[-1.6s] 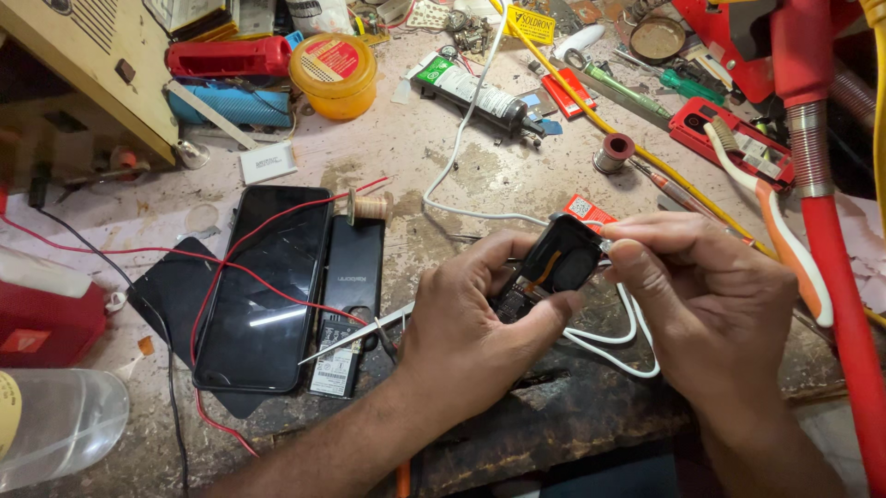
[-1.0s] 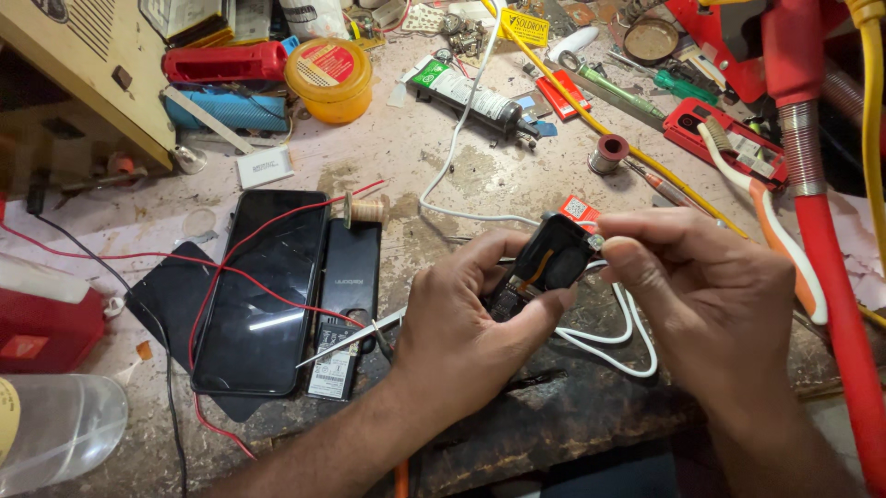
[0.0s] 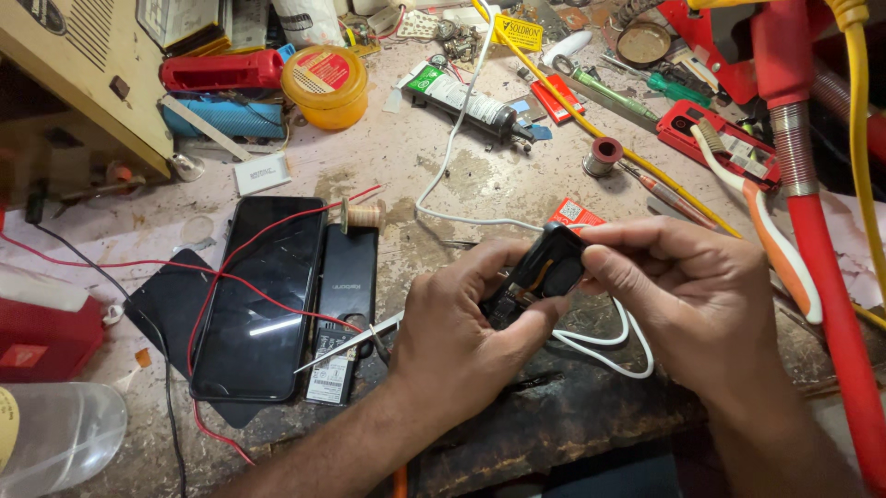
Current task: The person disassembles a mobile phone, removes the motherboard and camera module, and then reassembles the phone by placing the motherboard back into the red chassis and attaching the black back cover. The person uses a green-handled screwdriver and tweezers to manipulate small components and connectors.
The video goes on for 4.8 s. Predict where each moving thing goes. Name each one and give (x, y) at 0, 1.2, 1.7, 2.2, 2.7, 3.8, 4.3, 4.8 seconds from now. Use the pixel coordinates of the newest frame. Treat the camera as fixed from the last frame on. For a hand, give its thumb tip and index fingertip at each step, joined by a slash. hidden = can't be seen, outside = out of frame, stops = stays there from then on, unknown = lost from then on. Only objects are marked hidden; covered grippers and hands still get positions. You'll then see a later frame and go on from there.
black phone body with circuit board: (532, 284) (529, 288) (518, 285) (525, 302) (533, 303) (531, 312) (532, 310) (533, 302)
left hand: (555, 308)/(545, 269) (549, 313)/(542, 271) (552, 294)/(548, 261) (562, 301)/(542, 258) (559, 305)/(549, 240) (567, 311)/(558, 266) (562, 310)/(548, 269) (564, 314)/(544, 262)
right hand: (594, 260)/(587, 235) (587, 270)/(570, 247) (572, 275)/(559, 223) (569, 277)/(556, 222) (583, 290)/(576, 217) (591, 294)/(581, 232) (595, 295)/(583, 237) (590, 299)/(585, 243)

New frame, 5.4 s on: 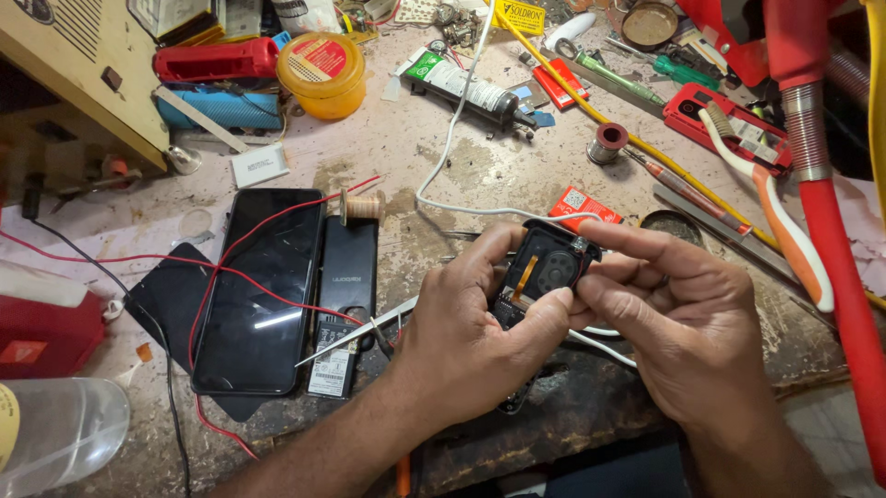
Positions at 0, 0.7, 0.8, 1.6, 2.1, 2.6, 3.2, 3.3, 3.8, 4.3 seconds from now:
black phone body with circuit board: (537, 299) (530, 280) (529, 281) (531, 271) (537, 220) (533, 231) (534, 234) (533, 235) (539, 239) (545, 238)
left hand: (560, 297)/(543, 257) (560, 286)/(533, 245) (563, 286)/(530, 243) (559, 284)/(524, 236) (566, 224)/(539, 199) (563, 235)/(537, 212) (564, 239)/(539, 211) (562, 237)/(539, 209) (570, 244)/(540, 207) (574, 251)/(539, 209)
right hand: (595, 288)/(590, 233) (587, 272)/(581, 235) (586, 270)/(580, 234) (580, 261)/(577, 233) (593, 219)/(588, 192) (591, 233)/(589, 202) (590, 236)/(593, 216) stops

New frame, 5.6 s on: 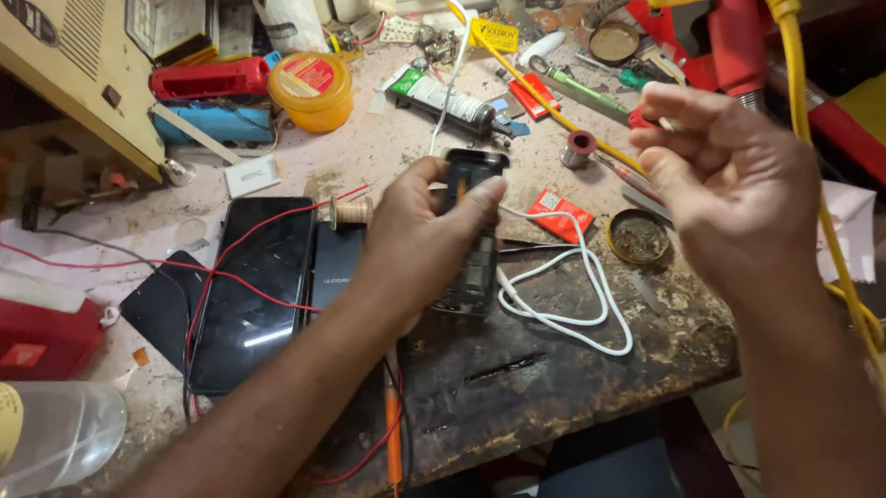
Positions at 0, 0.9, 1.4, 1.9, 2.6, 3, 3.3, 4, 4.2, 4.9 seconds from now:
black phone body with circuit board: (468, 235) (384, 196) (444, 237) (365, 207) (476, 251) (475, 252) (490, 252) (466, 225) (469, 221) (504, 242)
red phone chassis: (648, 122) (648, 122) (648, 122) (648, 122) (596, 79) (568, 55) (492, 178) (496, 220) (498, 223) (491, 236)
left hand: (501, 193)/(488, 186) (366, 144)/(350, 118) (435, 184)/(421, 162) (347, 141)/(338, 105) (425, 186)/(442, 155) (453, 201)/(443, 157) (422, 188)/(455, 167) (433, 193)/(473, 177) (437, 198)/(474, 178) (474, 205)/(486, 179)
right hand: (643, 146)/(647, 104) (564, 121)/(560, 87) (699, 114)/(693, 90) (666, 68)/(660, 53) (647, 132)/(639, 102) (557, 82)/(583, 8) (490, 214)/(513, 122) (485, 247)/(519, 166) (487, 254)/(517, 171) (510, 282)/(540, 186)

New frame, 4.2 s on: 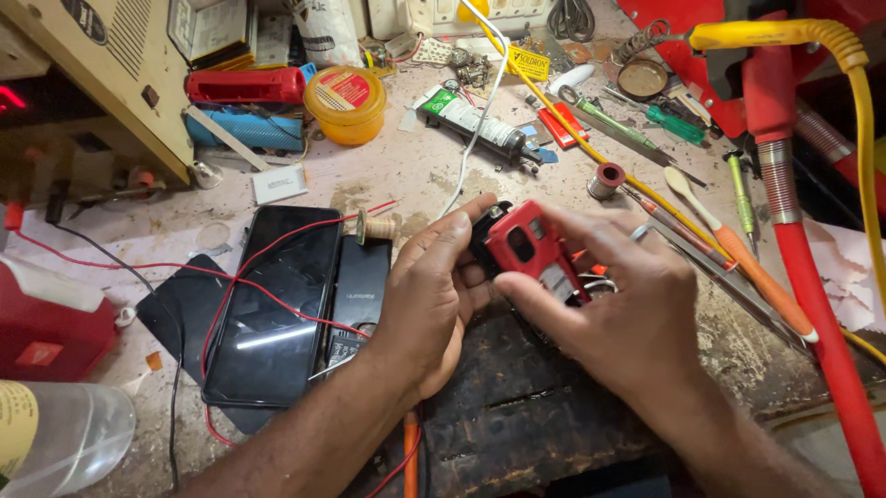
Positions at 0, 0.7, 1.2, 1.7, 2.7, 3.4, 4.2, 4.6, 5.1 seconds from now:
black phone body with circuit board: (487, 242) (521, 266) (546, 284) (540, 246) (444, 177) (508, 313) (495, 293) stops
red phone chassis: (539, 255) (528, 266) (547, 280) (541, 265) (445, 174) (511, 308) (497, 287) (510, 287) (502, 284)
white USB cable: (598, 284) (598, 284) (598, 284) (598, 284) (556, 300) (527, 127) (543, 143) stops
red phone battery: (595, 266) (595, 266) (595, 266) (595, 266) (595, 266) (595, 266) (556, 160) stops
black tweezers: (544, 273) (544, 273) (544, 273) (544, 273) (544, 273) (544, 273) (501, 183) stops
lime green precision screwdriver: (741, 198) (741, 198) (741, 198) (741, 198) (741, 198) (741, 198) (741, 198) (725, 166) (705, 127)
left hand: (458, 218)/(495, 199) (497, 228)/(508, 202) (542, 276)/(534, 247) (538, 281)/(529, 249) (427, 173)/(398, 152) (507, 300)/(497, 275) (491, 284)/(469, 263) (507, 292)/(486, 258) (500, 322)/(494, 253)
right hand: (507, 278)/(544, 198) (529, 308)/(564, 214) (634, 259)/(605, 239) (586, 279)/(580, 233) (554, 343)/(572, 332) (538, 38)/(535, 35) (534, 173)/(538, 162) (726, 199)/(725, 193) (709, 142)/(713, 116)

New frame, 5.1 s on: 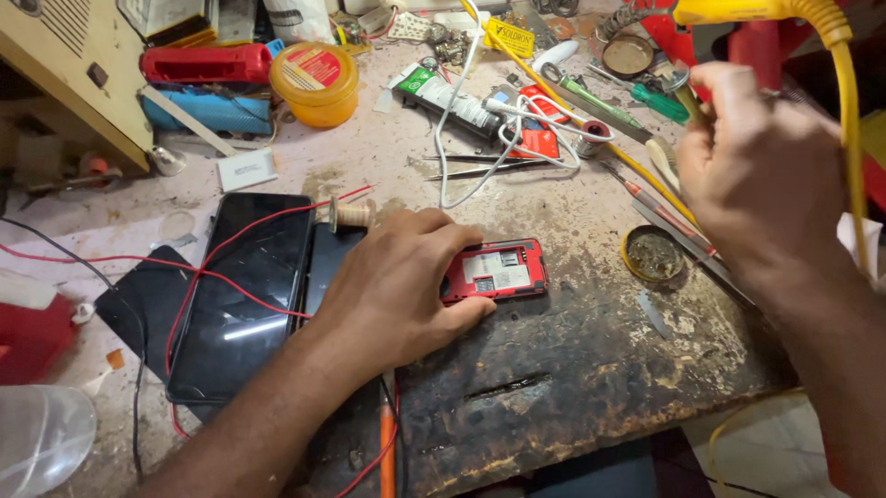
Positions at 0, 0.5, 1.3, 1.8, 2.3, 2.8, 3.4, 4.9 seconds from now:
lime green precision screwdriver: (691, 105) (625, 163) (564, 180) (523, 222) (509, 234) (586, 161) (560, 198) (542, 216)
left hand: (484, 310)/(476, 240) (498, 317)/(493, 253) (505, 320)/(489, 241) (507, 320)/(478, 212) (513, 319)/(482, 199) (509, 323)/(501, 240) (508, 322)/(505, 238) (510, 318)/(498, 231)
right hand: (695, 122)/(699, 95) (598, 203)/(652, 122) (560, 190)/(566, 193) (514, 243)/(513, 230) (515, 252)/(510, 232) (567, 183)/(611, 122) (546, 225)/(624, 161) (533, 237)/(589, 183)

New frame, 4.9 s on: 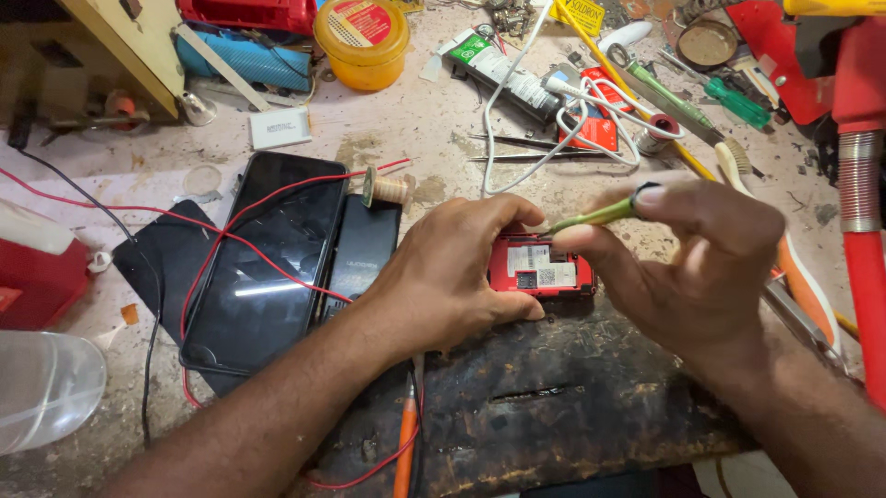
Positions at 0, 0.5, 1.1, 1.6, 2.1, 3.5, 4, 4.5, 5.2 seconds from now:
lime green precision screwdriver: (598, 216) (597, 209) (577, 213) (586, 215) (581, 214) (620, 256) (642, 246) (665, 248) (689, 251)
left hand: (535, 316)/(533, 223) (532, 314)/(534, 236) (533, 314)/(537, 239) (534, 310)/(536, 238) (538, 309)/(555, 220) (514, 264)/(539, 240) (534, 315)/(558, 274) (558, 317)/(552, 297) (571, 322)/(554, 296)
right hand: (576, 235)/(652, 185) (568, 244)/(648, 190) (556, 239)/(637, 180) (567, 228)/(655, 174) (556, 237)/(645, 180) (588, 294)/(668, 220) (606, 275)/(708, 206) (624, 267)/(756, 213) (641, 266)/(786, 230)

